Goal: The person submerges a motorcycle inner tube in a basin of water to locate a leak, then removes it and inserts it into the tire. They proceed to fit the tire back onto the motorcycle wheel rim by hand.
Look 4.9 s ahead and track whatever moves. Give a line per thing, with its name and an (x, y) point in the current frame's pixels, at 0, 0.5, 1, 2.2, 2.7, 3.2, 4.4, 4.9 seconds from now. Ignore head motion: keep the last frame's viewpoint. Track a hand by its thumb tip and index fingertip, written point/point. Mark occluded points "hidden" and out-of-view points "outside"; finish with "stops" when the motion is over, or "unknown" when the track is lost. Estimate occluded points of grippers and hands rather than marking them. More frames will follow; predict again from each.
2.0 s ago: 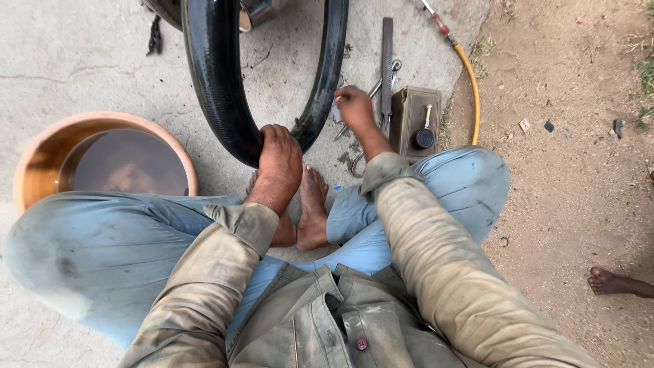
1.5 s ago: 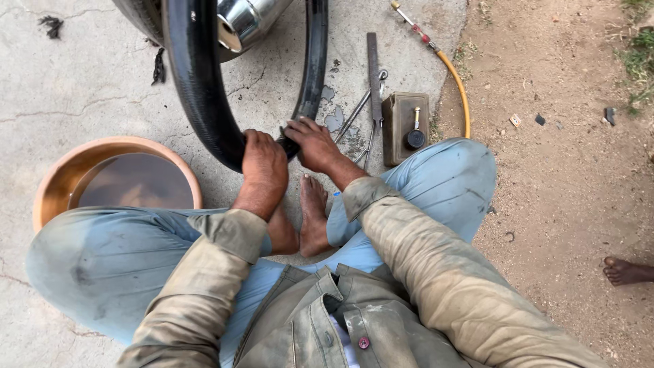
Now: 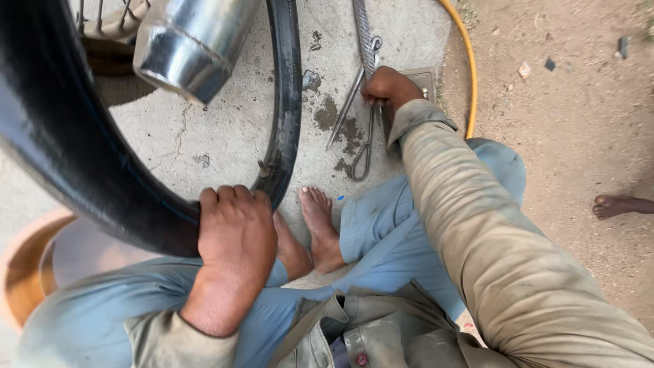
black rubber inner tube: (118, 189) (156, 188) (365, 250) (383, 6) (304, 66) stops
left hand: (256, 210)/(250, 209) (267, 204)/(266, 206) (319, 200)/(310, 127) (433, 60)/outside (332, 140)/(310, 100) (126, 68)/(66, 48) (55, 26)/outside (93, 19)/(47, 20)
right hand: (365, 92)/(369, 96) (327, 152)/(306, 122) (374, 152)/(358, 122) outside outside outside (447, 33)/(431, 38) (384, 97)/(360, 59)

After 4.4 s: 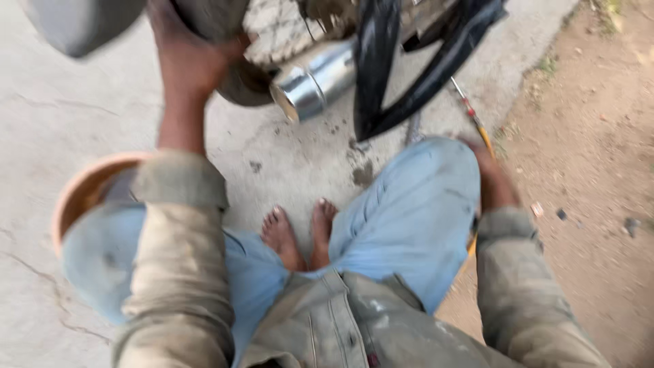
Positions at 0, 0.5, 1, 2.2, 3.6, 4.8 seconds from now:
spoked motorcycle rear wheel with tire: (271, 36) (271, 36) (271, 36) (215, 43) (223, 67) (223, 20)
left hand: (242, 42)/outside (247, 52)/(221, 47) unknown
right hand: (461, 122)/(450, 125) (408, 115)/(398, 97) (349, 162)/(342, 154) (267, 133)/(263, 112) (269, 105)/(265, 104) (257, 130)/(254, 113)

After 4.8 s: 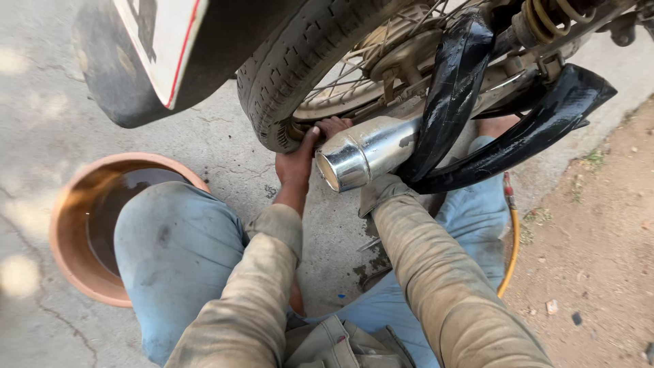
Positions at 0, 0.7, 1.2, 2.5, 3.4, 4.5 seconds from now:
spoked motorcycle rear wheel with tire: (347, 61) (372, 46) (391, 39) (376, 26) (399, 11) (384, 0)
left hand: (316, 133)/(298, 135) (259, 79)/(247, 54) (298, 89)/(266, 58) (262, 73)/(239, 38) (301, 85)/(227, 48) (283, 79)/(224, 47)
right hand: (314, 147)/(316, 129) (341, 60)/(324, 45) (327, 99)/(305, 78) (269, 93)/(263, 79) (367, 31)/outside (314, 13)/outside

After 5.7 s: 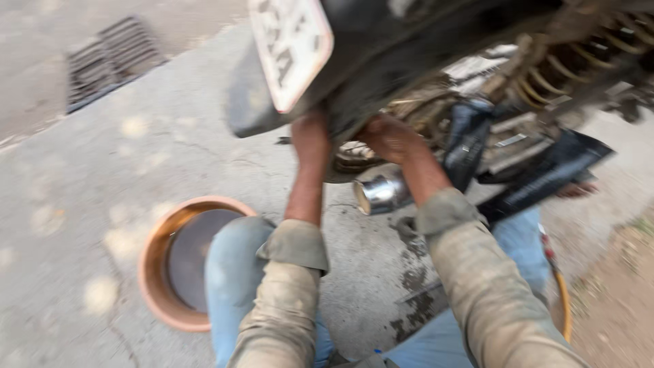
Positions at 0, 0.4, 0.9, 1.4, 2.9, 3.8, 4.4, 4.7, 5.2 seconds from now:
spoked motorcycle rear wheel with tire: (409, 92) (423, 77) (435, 74) (432, 79) (426, 82) (423, 81) (427, 84) (420, 92) (418, 92)
left hand: (317, 109)/(316, 100) (311, 106)/(313, 98) (294, 100)/(307, 106) (297, 104)/(309, 112) (308, 104)/(315, 107) (292, 119)/(315, 129) (297, 120)/(319, 132) (307, 111)/(313, 115) (301, 102)/(308, 99)
right hand: (361, 116)/(349, 105) (505, 50)/(444, 20) (412, 92)/(366, 68) (377, 102)/(364, 83) (369, 107)/(358, 97) (370, 112)/(355, 102) (371, 113)/(357, 109) (397, 105)/(374, 115) (349, 137)/(354, 105)

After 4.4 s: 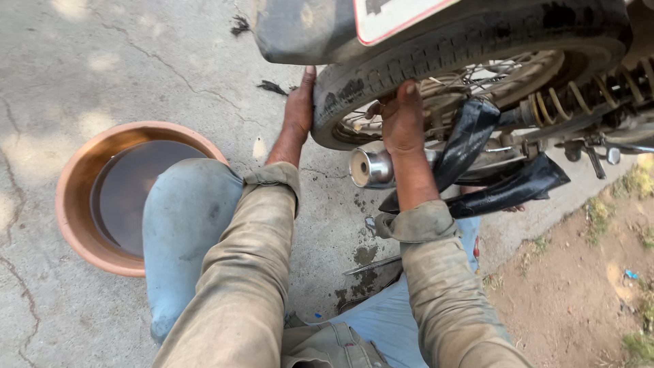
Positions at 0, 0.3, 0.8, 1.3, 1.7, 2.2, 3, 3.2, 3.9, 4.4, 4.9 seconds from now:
spoked motorcycle rear wheel with tire: (460, 77) (453, 83) (459, 82) (455, 85) (434, 90) (423, 94) (399, 109) (405, 110) (393, 113) (409, 96) (398, 112)
left hand: (310, 72)/(323, 94) (327, 66)/(327, 73) (330, 53)/(333, 53) (323, 66)/(324, 78) (357, 107)/(327, 69) (345, 98)/(335, 75) (314, 104)/(321, 109) (314, 101)/(321, 106) (303, 107)/(303, 105) (329, 81)/(338, 85) (383, 88)/(355, 47)
right hand: (409, 88)/(388, 80) (432, 89)/(399, 93) (376, 106)/(384, 75) (370, 109)/(370, 89) (406, 118)/(408, 114) (326, 175)/(352, 149) (332, 158)/(344, 142) (341, 163)/(353, 153) (363, 119)/(390, 119) (346, 130)/(374, 117) (436, 234)/(428, 232)

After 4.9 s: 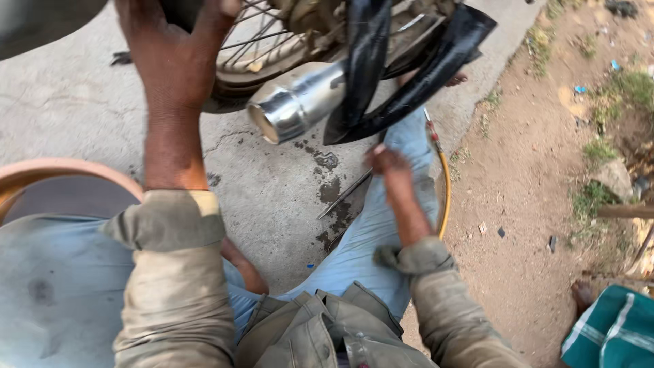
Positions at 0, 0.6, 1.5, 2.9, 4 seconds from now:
black rubber inner tube: (363, 77) (409, 151) (296, 232) (162, 71) (317, 83)
left hand: (221, 23)/outside (227, 82)/(147, 43) (310, 130)/(291, 137) (69, 56)/(23, 76) (244, 111)/(232, 53)
right hand: (381, 151)/(374, 150) (510, 98)/(492, 93) (329, 233)/(310, 241) (301, 101)/(299, 106) (345, 78)/(344, 74)

